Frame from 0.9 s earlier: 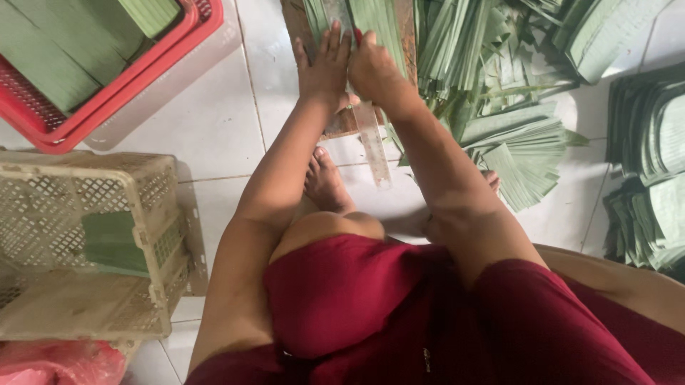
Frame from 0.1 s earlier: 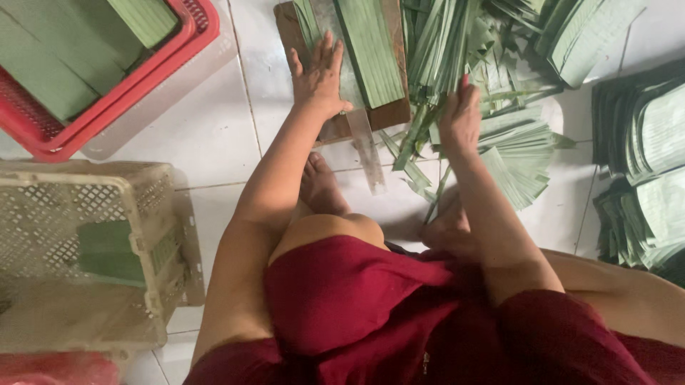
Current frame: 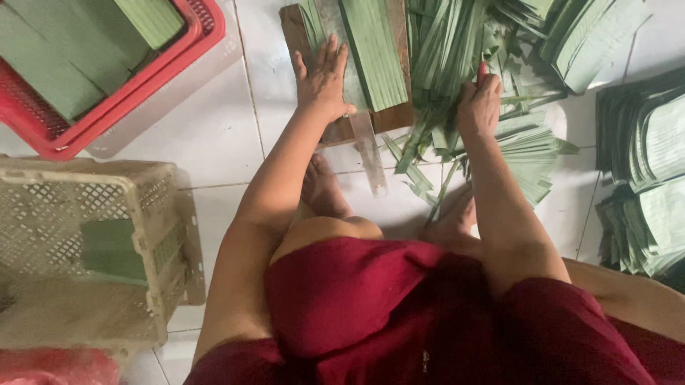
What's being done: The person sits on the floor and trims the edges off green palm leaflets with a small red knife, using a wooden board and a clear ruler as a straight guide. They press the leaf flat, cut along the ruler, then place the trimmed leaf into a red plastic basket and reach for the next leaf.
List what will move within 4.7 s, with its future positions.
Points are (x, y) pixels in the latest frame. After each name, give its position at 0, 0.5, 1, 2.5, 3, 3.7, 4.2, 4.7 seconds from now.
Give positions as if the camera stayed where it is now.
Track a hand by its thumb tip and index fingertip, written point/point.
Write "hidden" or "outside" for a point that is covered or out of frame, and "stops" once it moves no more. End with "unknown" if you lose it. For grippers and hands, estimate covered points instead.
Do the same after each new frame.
clear ruler: (355, 98) (355, 98) (355, 98) (355, 98) (355, 98) (357, 89) (401, 73) (401, 73)
stack of trimmed green leaves: (375, 51) (369, 45) (366, 43) (87, 19) (124, 13) (98, 16) stops
left hand: (353, 112)/(343, 45) (352, 112)/(342, 45) (353, 113)/(344, 45) outside outside (314, 47)/(294, 23) (325, 70)/(319, 64) (321, 69)/(322, 64)
right hand: (465, 83)/(481, 77) (373, 56)/(395, 42) (374, 58)/(390, 37) (319, 66)/(318, 8) (334, 118)/(326, 79) (364, 148)/(386, 115) (352, 79)/(367, 68) (328, 77)/(352, 59)

